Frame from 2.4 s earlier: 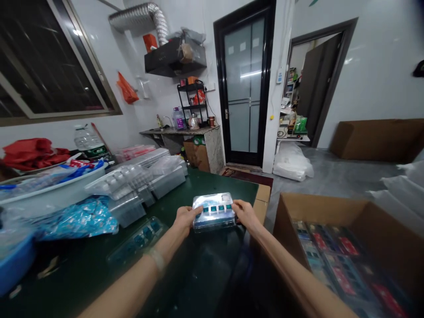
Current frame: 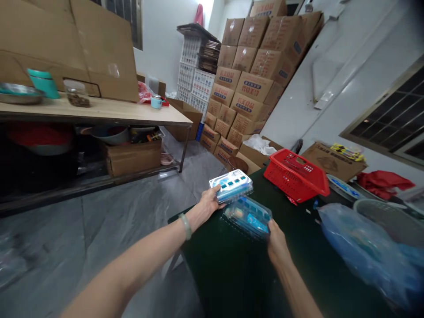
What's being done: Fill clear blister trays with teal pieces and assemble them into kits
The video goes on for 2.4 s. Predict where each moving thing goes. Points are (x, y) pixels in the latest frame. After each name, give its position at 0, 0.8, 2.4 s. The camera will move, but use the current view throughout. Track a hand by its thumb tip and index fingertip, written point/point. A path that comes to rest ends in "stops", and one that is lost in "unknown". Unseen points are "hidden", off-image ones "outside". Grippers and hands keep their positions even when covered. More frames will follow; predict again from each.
assembled clear kit with blue contents: (231, 185) hidden (276, 232)
right hand: (269, 218)/(266, 216) (287, 219)/(273, 216) (296, 225)/(287, 219)

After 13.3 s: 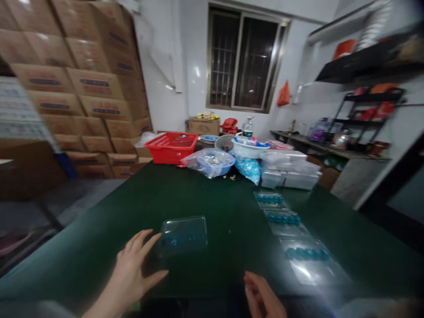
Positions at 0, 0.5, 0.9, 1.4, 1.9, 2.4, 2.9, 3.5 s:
clear blister tray with teal pieces: (310, 261) (310, 261) (310, 261) (310, 261) (285, 253) (282, 252) (278, 218) (276, 225)
clear blister tray with teal pieces: (184, 236) (184, 236) (200, 234) (219, 232) stops
left hand: (161, 265)/(160, 236) (165, 259)/(178, 223) unknown
right hand: (246, 285)/(243, 273) (243, 263)/(239, 257) (248, 259)/(243, 254) (298, 265)/(297, 269) (319, 256)/(317, 254) (325, 252)/(320, 254) (303, 216)/(306, 218) (301, 226)/(303, 230)

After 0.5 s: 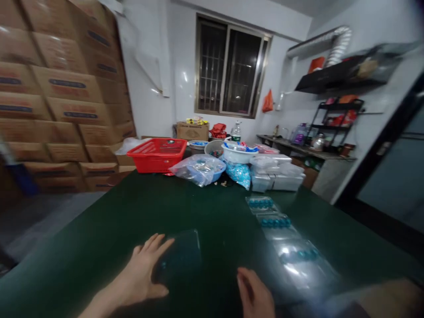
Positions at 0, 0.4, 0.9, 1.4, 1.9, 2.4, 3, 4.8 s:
clear blister tray with teal pieces: (303, 263) (303, 263) (303, 263) (282, 263) (279, 262) (273, 225) (271, 233) (259, 206)
clear blister tray with teal pieces: (178, 256) (196, 252) (215, 247) stops
right hand: (243, 281)/(238, 274) (248, 276)/(242, 271) (297, 276)/(296, 280) (316, 264)/(313, 262) (320, 258)/(316, 262) (297, 223)/(299, 224) (296, 233)/(297, 237) unknown

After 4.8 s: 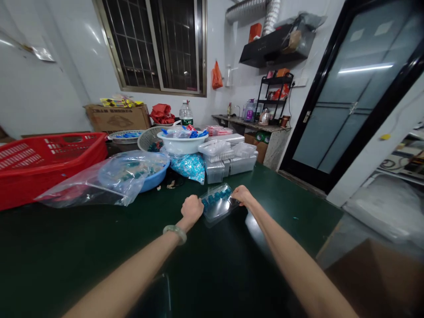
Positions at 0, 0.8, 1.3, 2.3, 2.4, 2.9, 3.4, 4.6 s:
clear blister tray with teal pieces: (217, 202) (219, 204) (217, 208) (164, 280) outside outside outside outside
left hand: (202, 201)/(198, 199) (221, 227)/(216, 190) (213, 226)/(218, 197) outside/(183, 242) outside/(160, 275) outside/(147, 295) outside/(149, 304) outside

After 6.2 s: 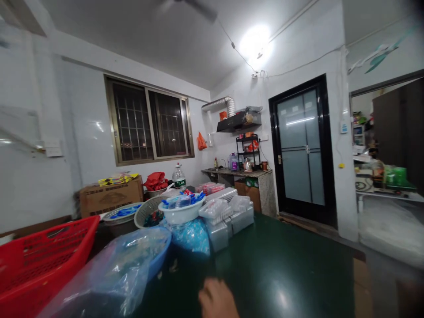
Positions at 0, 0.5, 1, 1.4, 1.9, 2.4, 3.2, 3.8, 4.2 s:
stack of empty clear blister trays: (215, 209) (215, 210) (189, 272) hidden hidden hidden hidden hidden hidden

